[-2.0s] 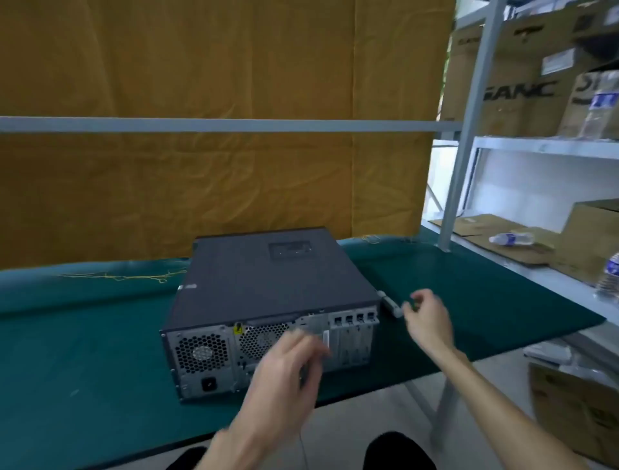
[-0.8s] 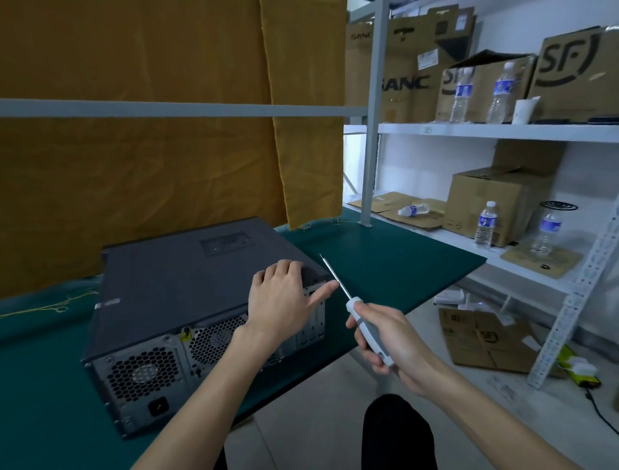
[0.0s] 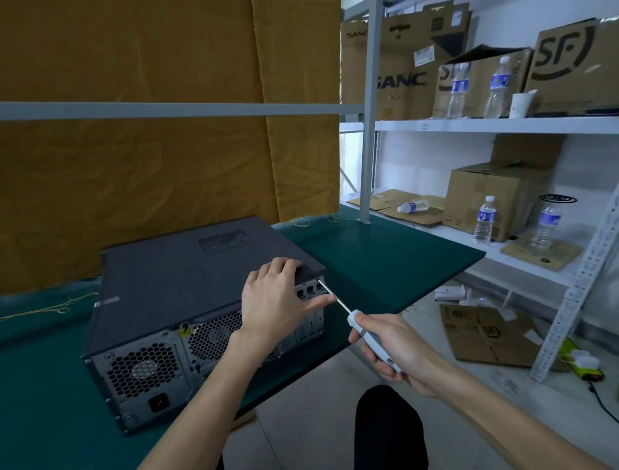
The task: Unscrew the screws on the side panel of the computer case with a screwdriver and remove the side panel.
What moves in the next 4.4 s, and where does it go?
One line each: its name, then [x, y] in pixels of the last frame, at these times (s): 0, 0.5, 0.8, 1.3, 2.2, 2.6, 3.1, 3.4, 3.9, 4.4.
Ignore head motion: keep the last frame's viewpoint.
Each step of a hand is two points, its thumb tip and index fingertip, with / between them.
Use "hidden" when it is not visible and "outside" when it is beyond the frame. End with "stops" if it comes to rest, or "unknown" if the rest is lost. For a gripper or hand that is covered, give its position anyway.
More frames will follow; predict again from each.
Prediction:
gray and white screwdriver: [362, 327] [362, 317] [355, 318] [355, 312] [351, 313] [351, 308] [335, 286] [342, 291] [340, 284] [341, 280]
small panel screw: [318, 279] [318, 279] [318, 279] [318, 279] [318, 279] [318, 279] [308, 264] [307, 260] [303, 257] [302, 256]
left hand: [335, 293]/[299, 265] [325, 280]/[308, 265] [326, 273]/[336, 300] [329, 279]/[343, 286] [330, 278]/[332, 282] [286, 269]/[275, 257] [279, 271]/[267, 267] [286, 263]/[285, 246] [301, 256]/[307, 255] [302, 258]/[308, 257]
right hand: [356, 313]/[353, 343] [354, 306]/[348, 328] [349, 301]/[346, 330] [345, 325]/[347, 335] [343, 321]/[355, 332] [341, 308]/[355, 325] [326, 285]/[336, 295] [335, 282]/[331, 306] [343, 290]/[356, 295] [344, 286]/[349, 277]

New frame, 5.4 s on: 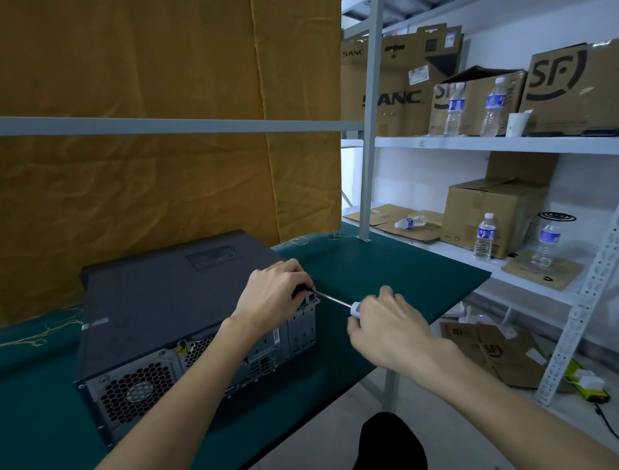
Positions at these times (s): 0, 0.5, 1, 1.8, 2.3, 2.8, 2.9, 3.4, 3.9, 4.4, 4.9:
gray and white screwdriver: [356, 309] [354, 314] [351, 304] [359, 273] [313, 261] [290, 268] [291, 269] [309, 245] [218, 407] [213, 429] [221, 415]
small panel screw: [314, 292] [315, 291] [314, 290] [334, 260] hidden hidden hidden hidden hidden hidden hidden
left hand: [307, 286]/[312, 285] [306, 286]/[312, 286] [309, 285]/[312, 284] [330, 263]/[329, 257] [269, 252]/[270, 249] [265, 253]/[269, 249] [265, 253]/[269, 248] [259, 265]/[264, 260] [170, 341]/[169, 315] [176, 353]/[175, 333] [176, 350]/[173, 335]
right hand: [354, 312]/[370, 320] [360, 318]/[369, 327] [360, 312]/[362, 304] [331, 262]/[332, 268] [309, 268]/[307, 271] [291, 269]/[291, 277] [291, 269]/[292, 277] [297, 239]/[294, 248] [200, 375]/[183, 400] [192, 398]/[180, 428] [201, 391]/[183, 420]

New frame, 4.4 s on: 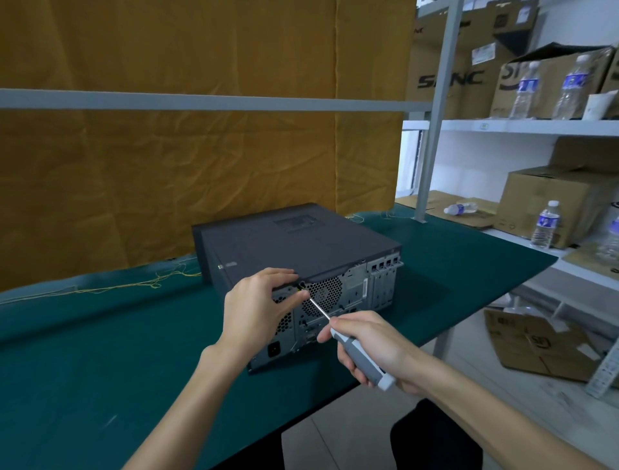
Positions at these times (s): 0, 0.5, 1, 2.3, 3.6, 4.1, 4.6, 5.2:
gray and white screwdriver: [348, 343] [350, 335] [345, 329] [343, 334] [339, 342] [343, 325] [347, 325] [341, 317]
left hand: [310, 287]/[300, 275] [309, 285]/[299, 276] [298, 307]/[305, 306] [314, 291]/[323, 290] [310, 291]/[322, 290] [311, 286]/[316, 291] [307, 282]/[316, 287] [308, 278]/[314, 286]
right hand: [331, 319]/[321, 341] [334, 316]/[320, 337] [327, 311]/[315, 324] [323, 319]/[315, 341] [322, 335]/[319, 343] [340, 332]/[343, 338] [343, 327]/[345, 341] [355, 333]/[354, 313]

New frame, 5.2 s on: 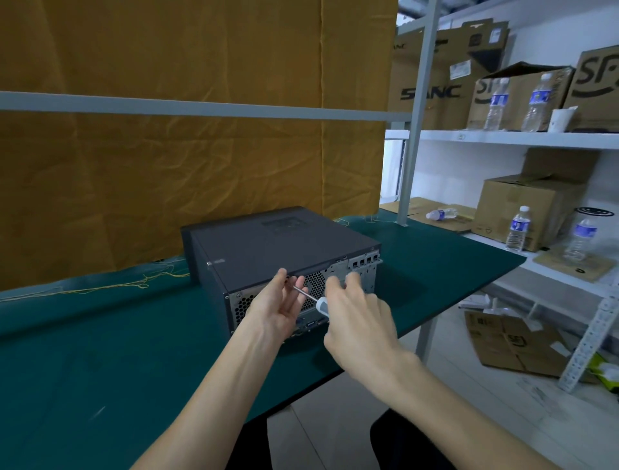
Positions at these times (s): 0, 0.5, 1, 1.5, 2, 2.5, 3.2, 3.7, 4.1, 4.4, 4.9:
gray and white screwdriver: [322, 305] [318, 300] [325, 302] [381, 286] [375, 240] [375, 230] [349, 241] [355, 247] [362, 246] [369, 245] [369, 245]
small panel screw: [289, 284] [289, 281] [289, 282] [315, 266] [349, 247] hidden hidden hidden hidden hidden hidden
left hand: [292, 272]/[298, 280] [293, 273]/[296, 280] [289, 279]/[292, 283] [312, 267]/[316, 263] [350, 249]/[349, 251] [337, 222]/[334, 217] [332, 222]/[336, 217] [332, 222]/[336, 217] [323, 233]/[319, 224] [325, 272]/[295, 236] [320, 279]/[298, 245]
right hand: [335, 320]/[334, 302] [338, 322]/[327, 287] [334, 319]/[336, 305] [349, 287]/[353, 297] [351, 245]/[355, 254] [367, 234]/[370, 239] [343, 247]/[346, 247] [352, 249]/[357, 253] [330, 223]/[319, 218] [324, 278]/[309, 235] [324, 279]/[317, 244]

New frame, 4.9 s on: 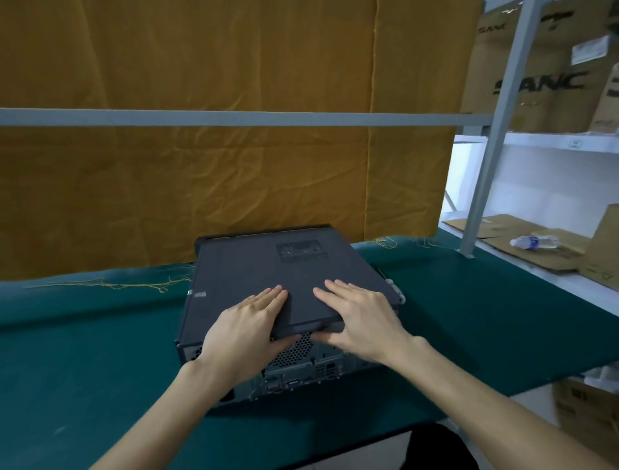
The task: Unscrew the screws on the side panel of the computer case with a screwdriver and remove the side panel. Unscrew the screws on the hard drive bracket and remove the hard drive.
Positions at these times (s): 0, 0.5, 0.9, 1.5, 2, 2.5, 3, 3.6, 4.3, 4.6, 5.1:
computer case side panel: [285, 276] [284, 273] [285, 277] [285, 276] [283, 272] [276, 271] [293, 261] [342, 122] [480, 237] [482, 286] [471, 303]
left hand: [302, 335]/[288, 284] [303, 328]/[275, 301] [299, 335]/[274, 301] [297, 330]/[270, 303] [298, 324]/[269, 299] [298, 314]/[271, 291] [247, 296]/[261, 273] [286, 138]/[295, 134] [386, 262]/[376, 256] [378, 267]/[376, 266] [379, 265]/[376, 272]
right hand: [309, 335]/[315, 285] [317, 323]/[328, 292] [314, 329]/[331, 300] [315, 333]/[323, 297] [315, 329]/[323, 291] [313, 321]/[313, 283] [320, 273]/[334, 258] [346, 207]/[342, 225] [499, 266]/[502, 259] [501, 305]/[502, 300] [505, 336]/[522, 352]

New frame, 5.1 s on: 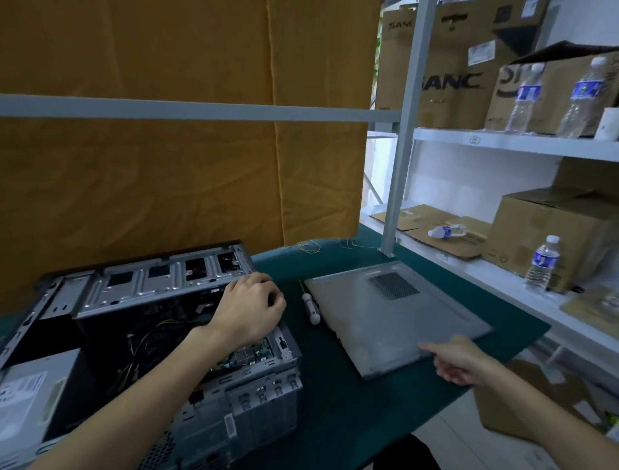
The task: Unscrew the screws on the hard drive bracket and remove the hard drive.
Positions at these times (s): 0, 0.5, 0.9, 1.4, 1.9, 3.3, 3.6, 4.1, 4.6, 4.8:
gray and white screwdriver: [309, 304] [306, 295] [323, 290] [314, 332] [291, 285] [296, 309] [320, 315] [333, 294] [250, 256] [211, 249]
computer case side panel: [389, 312] [397, 310] [396, 310] [399, 343] [401, 337] [364, 336] stops
left hand: [280, 291]/[280, 299] [261, 278]/[271, 279] [261, 277]/[270, 279] [260, 279]/[271, 278] [260, 274]/[269, 279] [261, 274]/[269, 279] [259, 275]/[270, 278] [259, 277]/[268, 269] [189, 284]/[193, 260] [175, 270]/[175, 235]
right hand: [420, 348]/[436, 363] [297, 303]/[312, 302] [315, 300]/[328, 302] [313, 343]/[321, 351] [290, 297]/[295, 298] [293, 315]/[296, 309] [320, 316]/[323, 312] [326, 296]/[335, 307] [250, 269]/[257, 257] [215, 258]/[223, 248]

